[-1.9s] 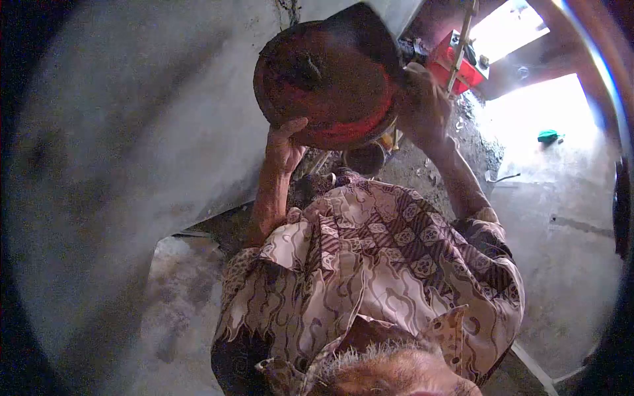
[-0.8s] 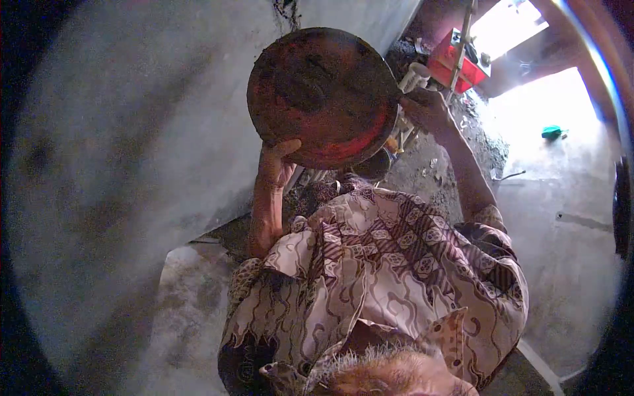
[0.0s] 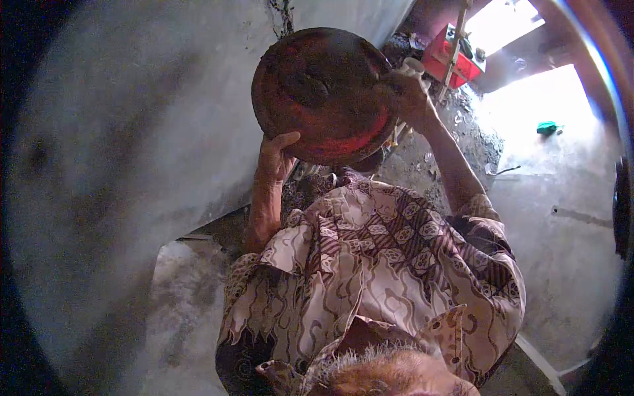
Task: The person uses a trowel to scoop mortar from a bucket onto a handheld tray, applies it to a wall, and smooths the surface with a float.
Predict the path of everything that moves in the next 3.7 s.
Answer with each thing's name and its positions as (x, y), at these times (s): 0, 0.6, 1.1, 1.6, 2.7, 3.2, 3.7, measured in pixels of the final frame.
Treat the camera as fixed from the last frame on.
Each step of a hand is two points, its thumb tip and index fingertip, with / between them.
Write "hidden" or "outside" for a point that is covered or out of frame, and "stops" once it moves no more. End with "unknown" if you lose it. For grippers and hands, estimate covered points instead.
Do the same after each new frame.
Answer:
round red mortar tray: (325, 96) (376, 81) (456, 97) (385, 70) (197, 70) (213, 78) (188, 90)
metal trowel: (345, 79) (396, 80) (546, 15) hidden hidden hidden hidden
left hand: (294, 134)/(290, 111) (341, 118)/(332, 93) (430, 146)/(410, 102) (348, 137)/(333, 122) (173, 129)/(173, 129) (194, 139)/(193, 131) (169, 149)/(173, 134)
right hand: (384, 85)/(385, 82) (435, 91)/(430, 94) (557, 59)/(544, 55) unknown

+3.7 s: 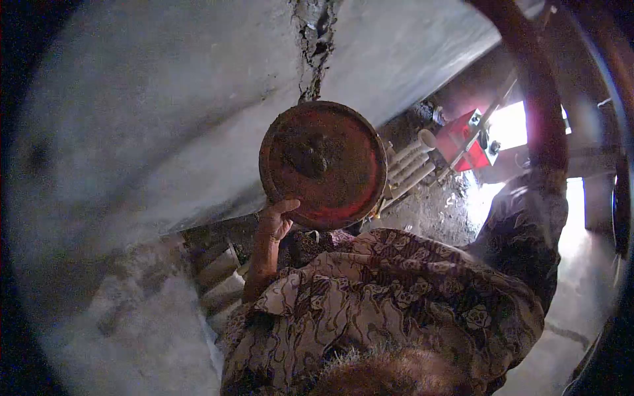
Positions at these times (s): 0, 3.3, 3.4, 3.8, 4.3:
round red mortar tray: (323, 165) hidden (348, 171) (356, 188) (366, 191)

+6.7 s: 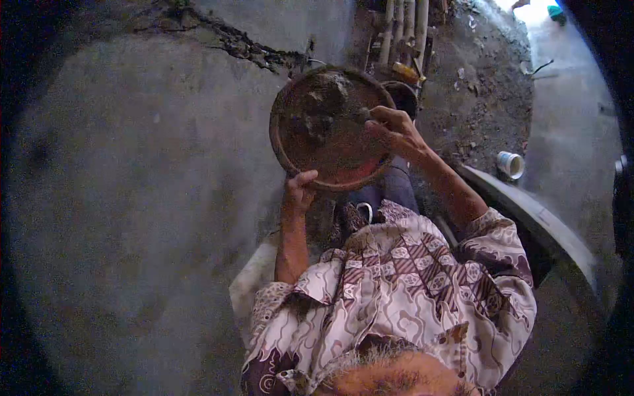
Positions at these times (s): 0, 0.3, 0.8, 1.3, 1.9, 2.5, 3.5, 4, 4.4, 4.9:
round red mortar tray: (333, 128) (352, 137) (342, 216) (337, 170) (346, 169) (348, 171) (333, 197) (330, 192) (331, 183) (334, 185)
metal trowel: (339, 101) (391, 37) (351, 122) (359, 166) (339, 165) (355, 136) (310, 119) (299, 122) (309, 115) (287, 146)
left hand: (312, 174)/(312, 163) (326, 180)/(327, 178) (332, 245)/(331, 246) (331, 195)/(331, 196) (342, 190)/(340, 181) (340, 195)/(340, 192) (335, 220)/(328, 217) (333, 216)/(330, 214) (334, 207)/(328, 203) (333, 208)/(332, 207)
right hand: (372, 121)/(369, 116) (410, 66)/(405, 66) (357, 138)/(358, 135) (371, 167)/(374, 166) (352, 166)/(355, 163) (368, 148)/(365, 147) (311, 127)/(313, 128) (294, 139)/(295, 135) (305, 126)/(306, 124) (301, 153)/(303, 148)

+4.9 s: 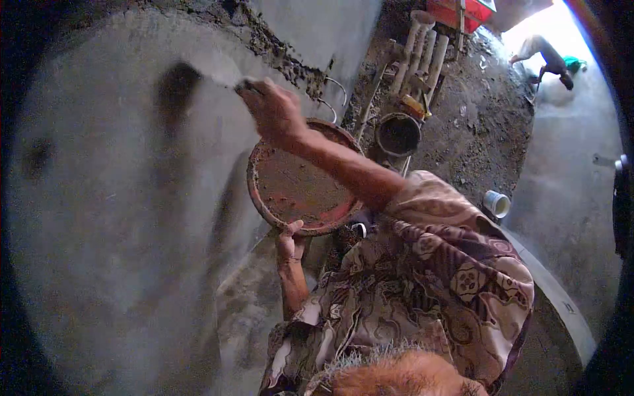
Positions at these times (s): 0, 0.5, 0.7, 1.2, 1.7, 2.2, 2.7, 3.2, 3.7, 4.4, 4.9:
round red mortar tray: (305, 180) (307, 177) (306, 178) (304, 176) (304, 177) (298, 181) (271, 183) (272, 186) (274, 183) (276, 183) (280, 178)
metal trowel: (222, 72) (287, 65) (291, 60) (290, 72) (250, 16) (396, 99) (357, 95) (330, 73) (342, 64) (328, 81) (381, 30)
black mortar bucket with wire handle: (398, 135) (398, 135) (398, 135) (398, 135) (398, 135) (398, 135) (398, 135) (324, 101) (326, 100) (333, 100) (321, 101)
left hand: (296, 220)/(294, 218) (295, 223)/(292, 218) (296, 222)/(293, 220) (292, 218)/(292, 216) (295, 229)/(289, 226) (293, 222)/(289, 213) (271, 226)/(256, 212) (273, 230)/(258, 216) (275, 226)/(259, 213) (277, 229)/(263, 216) (280, 224)/(271, 212)
right hand: (248, 93)/(255, 84) (299, 85)/(309, 87) (305, 84)/(313, 92) (327, 70)/(323, 65) outside (413, 109)/(415, 103) (385, 101)/(382, 95) (363, 81)/(363, 73) (368, 80)/(367, 74) (356, 80)/(349, 74) (381, 58)/(386, 51)

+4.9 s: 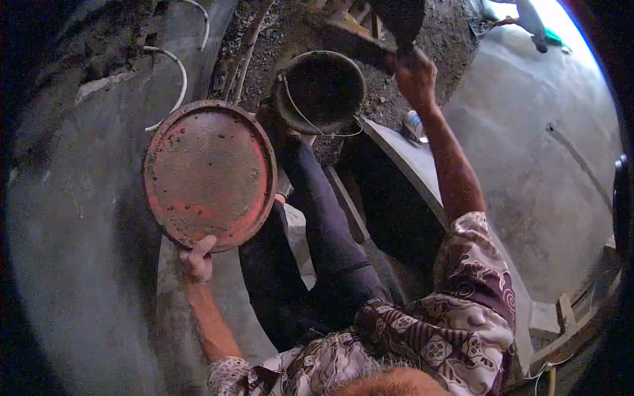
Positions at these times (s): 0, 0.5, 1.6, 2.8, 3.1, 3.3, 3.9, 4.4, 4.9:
round red mortar tray: (209, 176) (215, 163) (234, 131) (230, 129) (228, 127) (217, 116) (193, 179) (214, 123) (192, 188)
metal trowel: (404, 25) (341, 98) (320, 86) (326, 94) (326, 89) (329, 68) (276, 102) (297, 87) (350, 106)
left hand: (208, 242)/(195, 221) (212, 221)/(199, 196) (227, 180)/(216, 154) (224, 176)/(212, 149) (219, 169)/(207, 142) (213, 175)/(200, 141) (202, 227)/(184, 197) (201, 176)/(189, 146) (193, 247)/(178, 220)
right hand: (388, 55)/(396, 49) (375, 106)/(374, 99) (332, 86)/(338, 82) (351, 96)/(351, 91) (344, 84)/(347, 81) (345, 67)/(349, 62) (291, 92)/(298, 85) (325, 85)/(328, 73) (377, 125)/(382, 114)

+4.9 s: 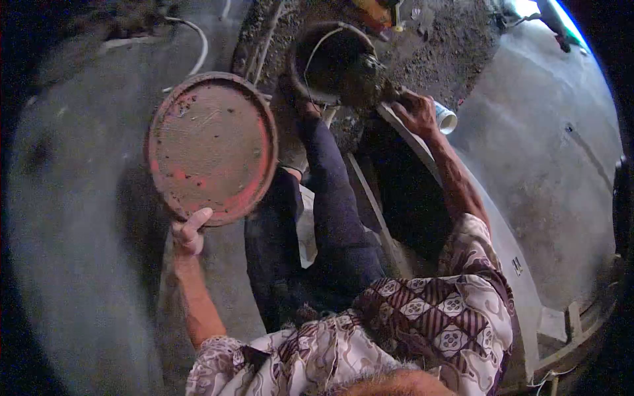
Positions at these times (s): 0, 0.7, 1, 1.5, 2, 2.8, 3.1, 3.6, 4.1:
round red mortar tray: (211, 149) (293, 161) (300, 163) (272, 165) (295, 167) (296, 165) (288, 157) (272, 149) (263, 180)
metal trowel: (369, 85) (315, 160) (312, 164) (337, 162) (327, 123) (329, 154) (320, 125) (310, 155) (294, 137)
left hand: (206, 206)/(195, 180) (272, 211)/(271, 189) (279, 218)/(274, 191) (255, 220)/(257, 202) (270, 209)/(270, 187) (273, 212)/(270, 184) (264, 203)/(264, 182) (247, 197)/(244, 176) (236, 215)/(237, 204)
right hand: (394, 104)/(400, 95) (351, 175)/(350, 162) (350, 192)/(347, 179) (370, 173)/(375, 175) (363, 159)/(365, 146) (361, 186)/(364, 168) (356, 169)/(357, 159) (345, 168)/(350, 165) (312, 165)/(311, 168)

